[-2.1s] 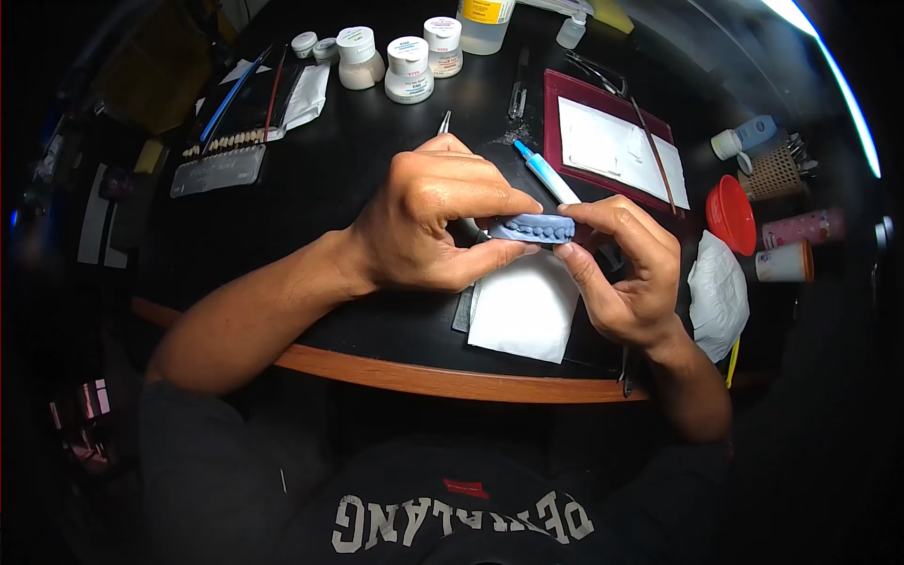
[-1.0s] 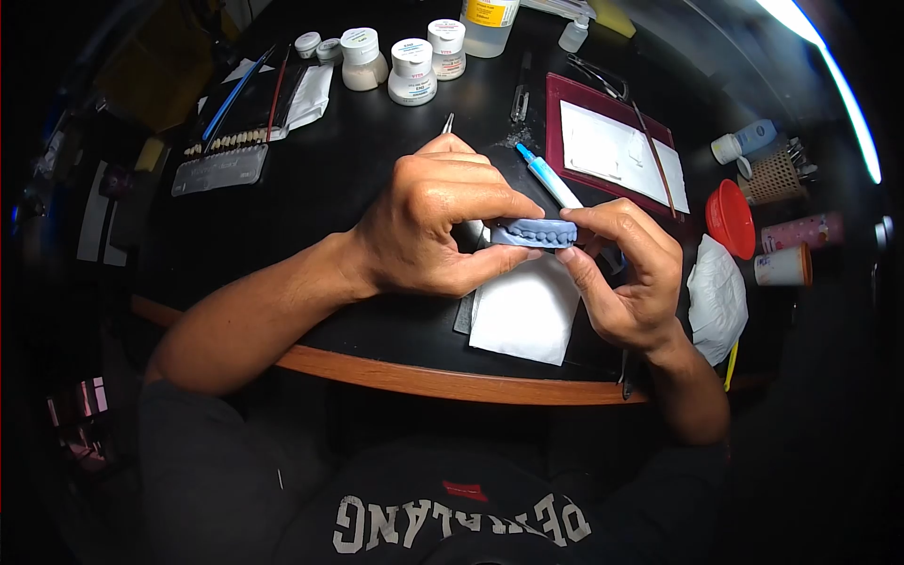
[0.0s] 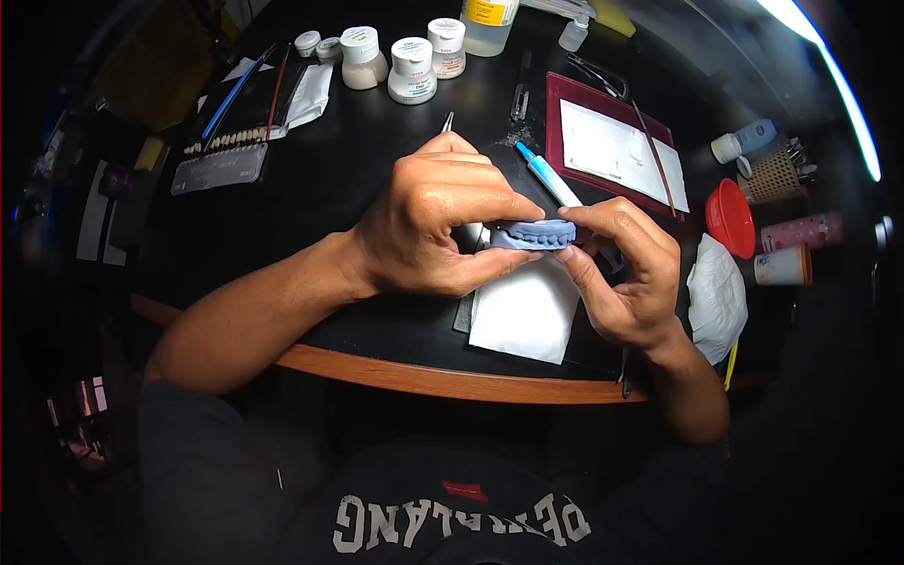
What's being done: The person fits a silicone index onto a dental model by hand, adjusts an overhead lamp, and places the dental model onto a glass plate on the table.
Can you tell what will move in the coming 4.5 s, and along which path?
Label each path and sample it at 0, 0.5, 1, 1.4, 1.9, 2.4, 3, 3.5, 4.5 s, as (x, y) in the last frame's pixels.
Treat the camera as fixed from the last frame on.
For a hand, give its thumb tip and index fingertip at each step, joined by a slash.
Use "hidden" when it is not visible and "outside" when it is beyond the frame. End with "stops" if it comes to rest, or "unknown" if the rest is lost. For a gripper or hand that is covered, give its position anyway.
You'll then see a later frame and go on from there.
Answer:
blue dental model: (534, 234) (534, 231) (533, 230) (531, 233) (533, 235) (533, 234) (534, 235) (537, 222) (542, 218)
left hand: (521, 252)/(535, 221) (525, 254)/(535, 221) (525, 255)/(533, 220) (528, 257)/(537, 225) (527, 256)/(541, 222) (527, 255)/(541, 224) (527, 256)/(541, 226) (529, 249)/(538, 212) (533, 248)/(544, 195)

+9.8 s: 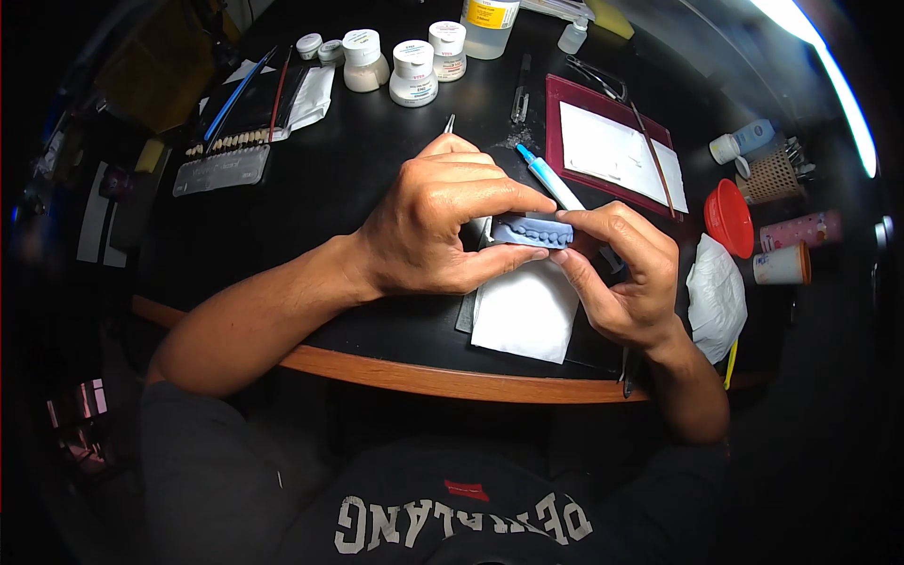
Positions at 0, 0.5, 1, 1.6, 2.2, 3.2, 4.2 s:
blue dental model: (533, 232) (535, 231) (534, 230) (534, 230) (535, 231) (550, 225) (552, 241)

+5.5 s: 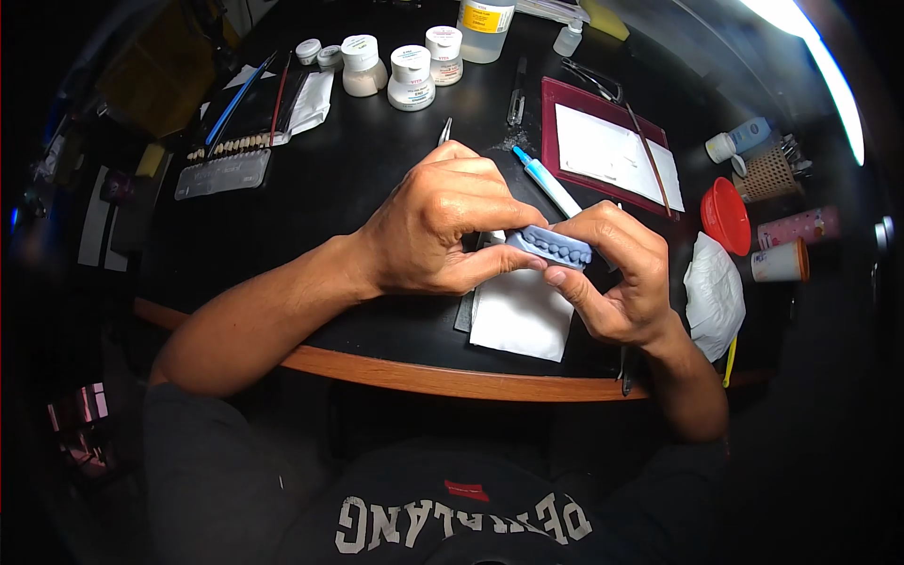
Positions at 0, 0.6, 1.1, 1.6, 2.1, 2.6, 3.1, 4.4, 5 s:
left hand: (519, 259)/(534, 230) (519, 256)/(539, 223) (523, 252)/(533, 216) (521, 247)/(534, 210) (519, 245)/(541, 210) (514, 246)/(540, 214) (504, 264)/(525, 235) (515, 247)/(528, 204) (526, 262)/(545, 226)
right hand: (541, 271)/(552, 241) (541, 270)/(552, 240) (547, 261)/(556, 225) (550, 259)/(557, 224) (551, 259)/(557, 225) (551, 263)/(562, 225) (540, 278)/(553, 247) (563, 257)/(577, 228) (550, 263)/(557, 226)

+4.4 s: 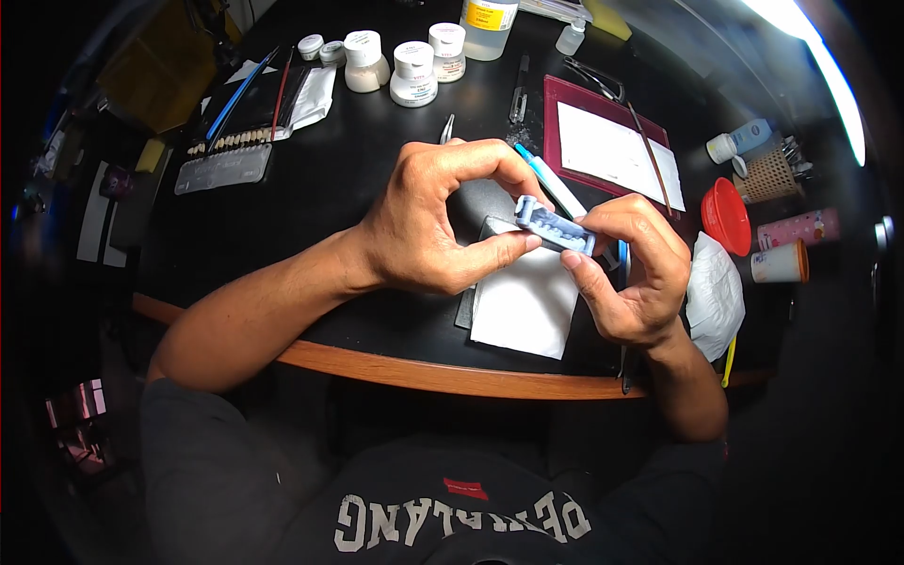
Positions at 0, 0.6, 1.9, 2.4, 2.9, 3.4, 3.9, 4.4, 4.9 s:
blue dental model: (554, 227) (555, 241) (551, 251) (555, 249) (549, 232) (541, 233) stops
left hand: (517, 244)/(531, 201) (528, 259)/(548, 223) (530, 275)/(552, 231) (531, 272)/(551, 229) (524, 247)/(550, 204) (523, 242)/(556, 210) (526, 258)/(555, 207) (518, 252)/(561, 198) (521, 245)/(566, 189)
right hand: (565, 255)/(580, 225) (552, 260)/(559, 224) (557, 263)/(570, 244) (557, 261)/(572, 230) (554, 257)/(556, 222) (547, 271)/(552, 225) stops

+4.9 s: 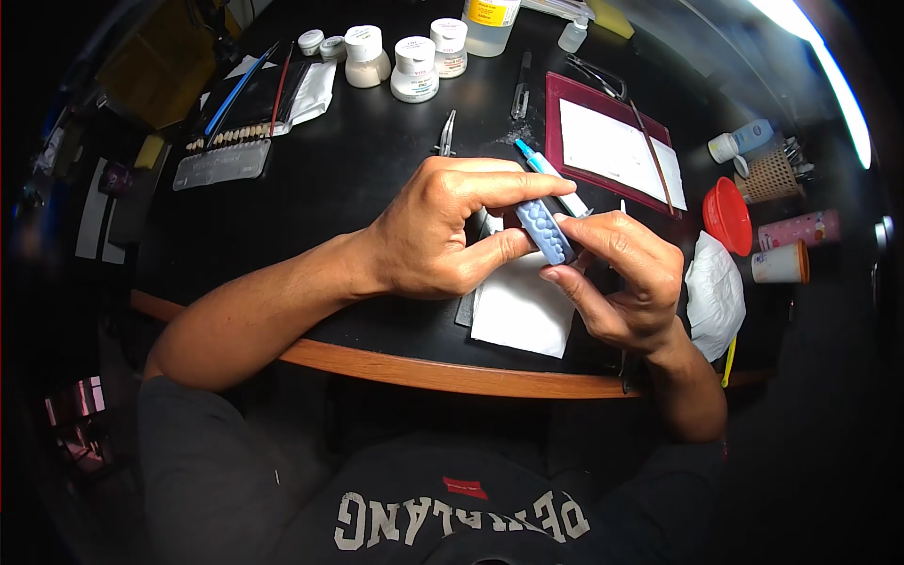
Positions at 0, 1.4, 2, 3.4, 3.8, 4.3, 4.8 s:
blue dental model: (544, 232) (537, 242) (540, 234) (561, 236) (592, 209) (585, 207) (608, 186)
left hand: (523, 242)/(569, 185) (521, 253)/(548, 224) (533, 262)/(554, 221) (541, 268)/(548, 222) (529, 239)/(541, 203) (526, 215)/(528, 212) (480, 120)/(450, 128)
right hand: (546, 270)/(556, 221) (539, 275)/(551, 232) (562, 255)/(559, 223) (558, 260)/(572, 240) (581, 235)/(594, 222) (581, 231)/(593, 219) (603, 210)/(611, 203)

